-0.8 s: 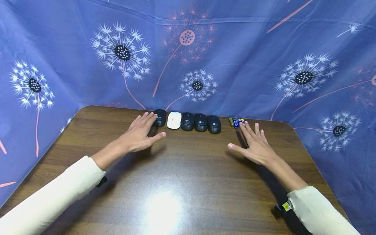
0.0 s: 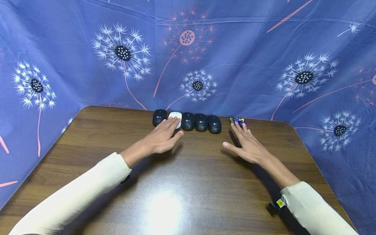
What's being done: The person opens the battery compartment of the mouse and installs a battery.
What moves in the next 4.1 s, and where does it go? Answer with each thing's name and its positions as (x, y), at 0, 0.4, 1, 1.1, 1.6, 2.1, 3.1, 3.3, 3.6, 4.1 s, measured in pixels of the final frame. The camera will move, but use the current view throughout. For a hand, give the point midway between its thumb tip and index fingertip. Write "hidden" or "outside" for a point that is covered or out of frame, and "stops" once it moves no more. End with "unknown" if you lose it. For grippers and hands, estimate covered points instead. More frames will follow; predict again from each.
black wireless mouse: (214, 124) (214, 124) (214, 124) (214, 124) (214, 124) (215, 124) (215, 127) (215, 128) (215, 130) (214, 135)
left hand: (184, 125) (190, 127) (202, 129) (204, 130) (212, 130) (217, 131) (219, 136) (219, 137) (219, 139) (218, 144)
right hand: (232, 133) (230, 133) (226, 133) (226, 133) (224, 132) (223, 131) (223, 134) (223, 136) (224, 139) (223, 145)

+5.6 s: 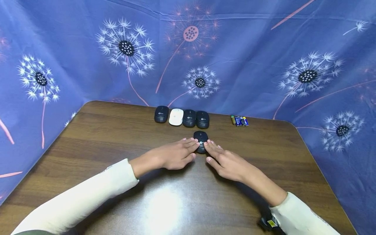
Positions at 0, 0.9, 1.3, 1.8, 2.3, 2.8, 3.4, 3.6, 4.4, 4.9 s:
black wireless mouse: (200, 142) (191, 143) (190, 143) (190, 143) (190, 144) (191, 143) (192, 141) (195, 140) (197, 143) (197, 147)
right hand: (209, 152) (199, 153) (198, 151) (203, 143) (202, 146) (200, 147) (203, 143) (204, 141) (206, 141) (207, 144)

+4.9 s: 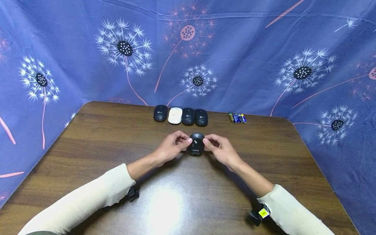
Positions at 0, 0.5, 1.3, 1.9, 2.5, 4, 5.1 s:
black wireless mouse: (196, 144) (196, 148) (196, 147) (196, 148) (194, 150) stops
black battery cover: (197, 137) (198, 139) (198, 137) (198, 137) (197, 138) (210, 134) (223, 144)
right hand: (206, 141) (206, 145) (203, 141) (203, 142) (201, 142) (215, 136) (229, 145)

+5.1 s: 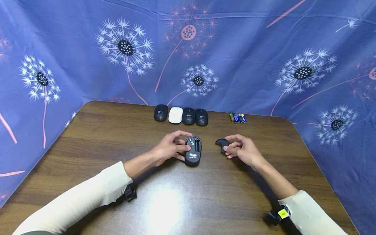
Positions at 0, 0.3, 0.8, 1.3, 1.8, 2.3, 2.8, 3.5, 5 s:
right hand: (229, 144) (231, 145) (233, 146) (234, 148) (234, 146) (238, 143) (241, 140) (251, 133) (254, 122)

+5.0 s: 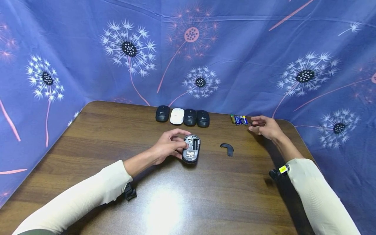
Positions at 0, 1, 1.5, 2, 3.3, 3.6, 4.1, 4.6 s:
blue and yellow AA battery: (245, 121) (245, 121) (246, 121) (247, 121) (253, 123) (250, 126) (243, 131) (235, 134)
right hand: (255, 124) (252, 121) (250, 120) (251, 121) (256, 122) (253, 126) (246, 130) (239, 134)

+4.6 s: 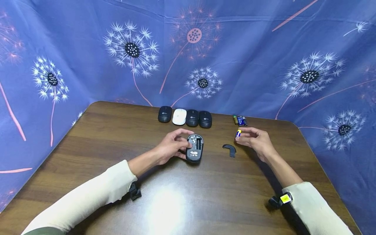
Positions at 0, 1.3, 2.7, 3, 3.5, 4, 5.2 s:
blue and yellow AA battery: (238, 134) (216, 138) (202, 139) (202, 140) (201, 141) (202, 142) (203, 145)
right hand: (242, 135) (221, 135) (205, 137) (204, 139) (205, 135) (204, 139) (205, 142)

